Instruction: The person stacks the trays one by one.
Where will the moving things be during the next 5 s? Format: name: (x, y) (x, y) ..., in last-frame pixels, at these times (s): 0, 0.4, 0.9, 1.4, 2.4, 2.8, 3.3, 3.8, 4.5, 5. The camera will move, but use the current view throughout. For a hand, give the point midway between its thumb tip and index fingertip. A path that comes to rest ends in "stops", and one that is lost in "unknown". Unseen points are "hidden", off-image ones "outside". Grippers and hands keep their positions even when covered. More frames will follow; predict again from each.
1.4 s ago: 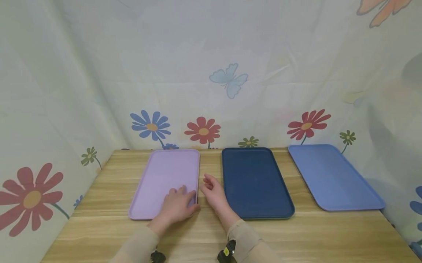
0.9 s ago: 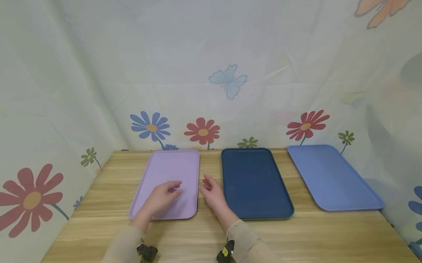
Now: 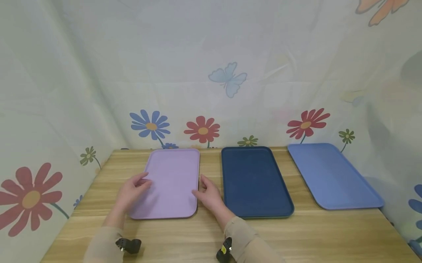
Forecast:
left hand: (148, 177) (139, 177) (135, 181) (138, 186) (138, 188) stops
right hand: (194, 181) (191, 183) (192, 188) (192, 188) (191, 190) (192, 190) (193, 189) (193, 189) (194, 188) (197, 187)

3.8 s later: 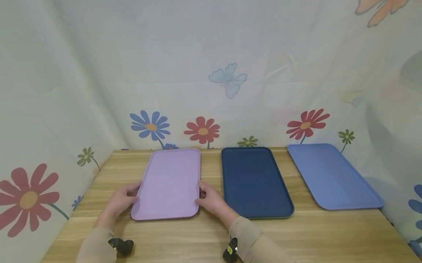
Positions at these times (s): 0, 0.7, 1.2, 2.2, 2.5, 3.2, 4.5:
light purple tray: (171, 181) (170, 182) (172, 182) (185, 177) (192, 177) (210, 178) (239, 176)
left hand: (138, 189) (138, 191) (140, 191) (150, 184) (157, 184) (174, 186) (204, 184)
right hand: (194, 189) (194, 188) (197, 188) (212, 183) (219, 183) (237, 184) (266, 181)

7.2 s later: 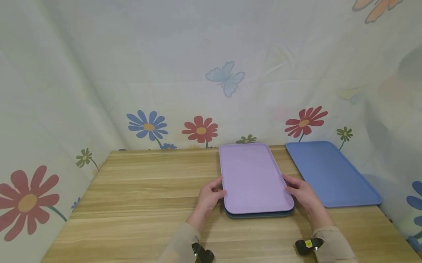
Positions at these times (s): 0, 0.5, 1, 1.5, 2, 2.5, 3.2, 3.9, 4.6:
left hand: (220, 183) (220, 184) (221, 184) (220, 185) (220, 185) (220, 184) (220, 185) (220, 181) (241, 184)
right hand: (277, 180) (277, 181) (277, 181) (277, 182) (277, 182) (277, 183) (277, 182) (296, 180) (309, 188)

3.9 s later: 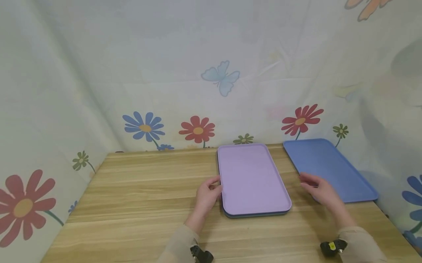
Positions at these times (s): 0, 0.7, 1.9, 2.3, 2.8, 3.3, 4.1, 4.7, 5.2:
light blue tray: (326, 169) (326, 169) (327, 170) (327, 174) (326, 180) stops
left hand: (218, 180) (238, 184) (267, 203) (283, 214) (292, 215) (298, 215) (302, 216) (303, 214) (303, 212)
right hand: (294, 178) (306, 186) (309, 198) (307, 204) (305, 210) (313, 203) (340, 189) (352, 184) (355, 184)

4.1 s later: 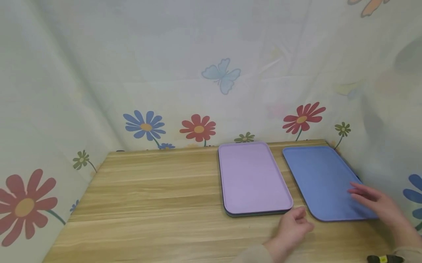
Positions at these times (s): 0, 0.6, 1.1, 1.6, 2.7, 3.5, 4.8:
left hand: (304, 215) (304, 212) (305, 211) (306, 211) (308, 214) (303, 212) (302, 205)
right hand: (341, 187) (353, 183) (356, 183) (358, 184) (360, 189) (363, 194) (368, 191)

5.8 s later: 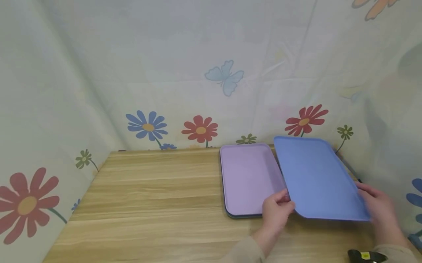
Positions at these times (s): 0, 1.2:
light blue tray: (318, 177) (289, 170)
left hand: (286, 195) (257, 189)

